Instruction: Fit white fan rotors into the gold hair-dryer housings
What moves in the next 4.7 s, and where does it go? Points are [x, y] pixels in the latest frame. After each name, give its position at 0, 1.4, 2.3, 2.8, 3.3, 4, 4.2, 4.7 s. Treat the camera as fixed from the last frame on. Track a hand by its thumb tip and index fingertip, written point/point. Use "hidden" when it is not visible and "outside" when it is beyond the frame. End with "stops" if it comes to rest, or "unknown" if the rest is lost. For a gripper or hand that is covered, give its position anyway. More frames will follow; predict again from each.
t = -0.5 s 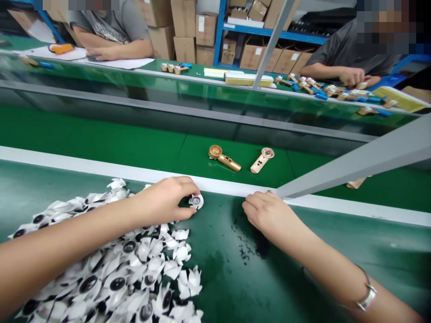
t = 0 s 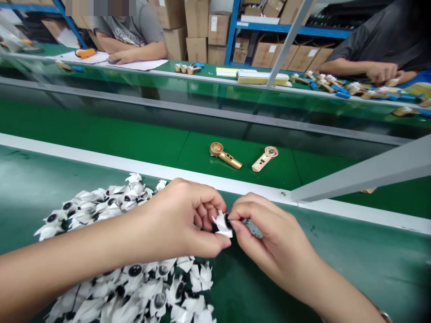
white fan rotor: [223, 224] [204, 193] [202, 201] [250, 158] hidden hidden hidden hidden
gold hair-dryer housing: [265, 159] [220, 184] [208, 198] [259, 158] [235, 164] stops
white fan rotor: hidden hidden hidden hidden [186, 201] [187, 192] [192, 191] [236, 232]
left hand: [225, 239]/[223, 223] [214, 212]/[204, 192] [219, 208]/[216, 178] [185, 194]/[192, 184] [183, 205]/[198, 202] [191, 199]/[193, 192] [199, 202]/[200, 190] [241, 248]/[242, 218]
right hand: [235, 225]/[232, 230] [230, 204]/[226, 191] [227, 221]/[216, 205] [258, 170]/[260, 157] [271, 219]/[265, 220] [266, 239]/[260, 242] [264, 236]/[263, 244] [254, 233]/[250, 239]

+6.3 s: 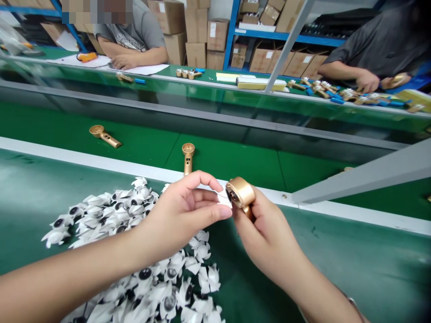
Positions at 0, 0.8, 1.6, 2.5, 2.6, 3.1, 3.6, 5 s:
white fan rotor: [224, 199] [228, 204] [222, 220] hidden hidden hidden hidden hidden
gold hair-dryer housing: [242, 196] [243, 201] [234, 219] [242, 161] stops
white fan rotor: hidden hidden hidden [174, 183] [175, 183] [208, 223] [214, 231] [164, 166]
left hand: [232, 208]/[222, 193] [236, 219]/[229, 203] [236, 240]/[232, 205] [186, 193]/[177, 182] [186, 191]/[176, 181] [215, 247]/[215, 213] [223, 254]/[221, 217] [163, 169]/[167, 150]
right hand: [235, 207]/[227, 198] [235, 212]/[227, 203] [231, 234]/[234, 245] [272, 239]/[264, 238] [270, 239]/[262, 240] [239, 233]/[236, 239] [228, 234]/[225, 241] [220, 180]/[215, 157]

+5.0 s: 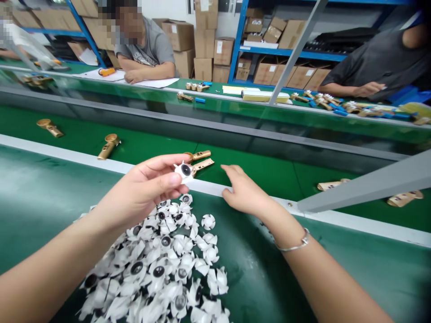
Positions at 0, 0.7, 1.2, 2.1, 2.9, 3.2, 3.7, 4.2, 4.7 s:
white fan rotor: [184, 171] [170, 190] [195, 202] hidden hidden hidden hidden hidden hidden
gold hair-dryer housing: [201, 165] [188, 186] [207, 204] [244, 168] [232, 165] stops
white fan rotor: hidden hidden hidden [186, 199] [197, 194] [213, 231] [221, 239] [216, 229] [196, 219]
gold hair-dryer housing: [333, 185] [333, 185] [333, 185] [333, 185] [333, 185] [333, 185] [333, 185] [333, 185] [237, 165]
left hand: [184, 174]/[186, 159] [175, 201]/[169, 180] [203, 215]/[195, 196] [178, 197]/[194, 195] [198, 201]/[198, 189] [210, 245]/[208, 231] [223, 257]/[221, 242] [225, 253]/[216, 231] [203, 227]/[197, 212]
right hand: [227, 186]/[222, 165] [197, 196]/[201, 191] [214, 220]/[218, 212] [248, 177]/[248, 168] [273, 240]/[272, 253] [246, 234]/[244, 240] [233, 236]/[231, 247] [239, 262]/[221, 241] [246, 168]/[243, 160]

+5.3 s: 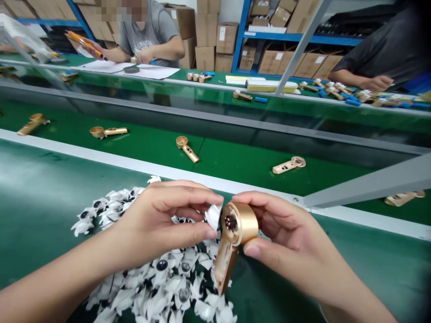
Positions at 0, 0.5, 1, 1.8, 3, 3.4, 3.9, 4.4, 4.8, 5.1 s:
white fan rotor: [214, 216] [220, 220] [217, 202] hidden hidden hidden hidden hidden hidden hidden
gold hair-dryer housing: [234, 238] [232, 232] [230, 211] [141, 140] stops
white fan rotor: hidden hidden hidden [199, 195] [222, 220] [221, 220] [178, 183] [191, 198] [196, 210] [198, 199]
gold hair-dryer housing: [289, 165] [289, 165] [289, 165] [246, 160] [234, 153] [234, 153] [209, 149] [195, 206] [189, 223] [192, 205]
left hand: [214, 234]/[226, 203] [224, 241]/[235, 204] [219, 242]/[228, 189] [196, 200]/[208, 197] [227, 236]/[225, 212] [230, 238]/[217, 215] [178, 189]/[175, 171] [196, 211]/[199, 182] [200, 227]/[210, 193] [194, 230]/[204, 181]
right hand: [239, 248]/[234, 205] [240, 241]/[238, 200] [235, 227]/[233, 201] [246, 162]/[243, 164] [246, 224]/[244, 231] [234, 222]/[230, 227] [212, 147]/[213, 138] [209, 221]/[213, 189] [208, 233]/[207, 193] [210, 220]/[211, 189]

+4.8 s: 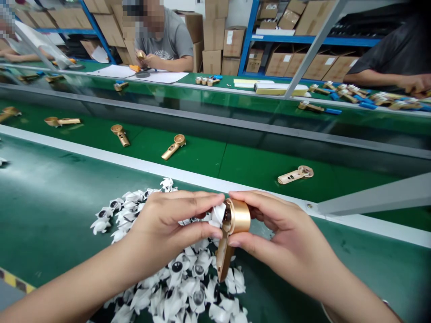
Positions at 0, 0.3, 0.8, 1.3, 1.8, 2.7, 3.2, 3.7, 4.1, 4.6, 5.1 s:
white fan rotor: [218, 214] [219, 204] hidden hidden hidden hidden hidden hidden hidden hidden hidden
gold hair-dryer housing: [231, 230] [230, 213] [238, 166] [162, 146] stops
white fan rotor: hidden hidden hidden [194, 202] [197, 204] [230, 234] [195, 195] [204, 209] [214, 221] [218, 216] hidden
gold hair-dryer housing: [296, 174] [296, 174] [296, 174] [296, 174] [296, 174] [296, 174] [226, 160] [217, 222] [225, 234] [224, 223] [257, 173]
left hand: [221, 231]/[232, 199] [214, 234]/[225, 187] [193, 191]/[198, 177] [200, 205]/[199, 204] [204, 206]/[195, 204] [234, 248]/[239, 221] [192, 195]/[196, 181] [206, 218]/[209, 196] [216, 235]/[222, 210] [216, 263]/[220, 211] [166, 177]/[172, 181]
right hand: [229, 237]/[228, 198] [229, 224]/[231, 194] [233, 153]/[237, 156] [287, 217]/[280, 219] [283, 238]/[275, 241] [243, 234]/[239, 240] [232, 158]/[231, 147] [223, 230]/[225, 195] [228, 246]/[230, 209] [218, 236]/[222, 216] [252, 162]/[259, 160]

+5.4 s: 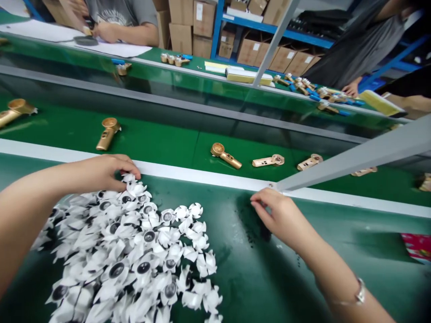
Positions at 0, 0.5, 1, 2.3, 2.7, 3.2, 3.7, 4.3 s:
white fan rotor: [129, 178] [126, 173] [178, 219] [172, 206] [193, 227] [197, 225] [200, 229] hidden
gold hair-dryer housing: [268, 161] [268, 161] [268, 161] [207, 196] [211, 232] [212, 235] [206, 239] [191, 158]
left hand: [140, 172]/[142, 179] [132, 178]/[130, 168] [181, 225]/[182, 201] [175, 220]/[175, 192] [193, 241]/[203, 209] [190, 242]/[210, 204] [197, 276]/[202, 215] [112, 193]/[124, 184]
right hand: [257, 200]/[252, 204] [241, 212]/[239, 219] [195, 222]/[193, 230] [213, 208]/[211, 189] [202, 247]/[203, 232] [200, 238]/[212, 233] [195, 243]/[213, 243] [184, 144]/[199, 150]

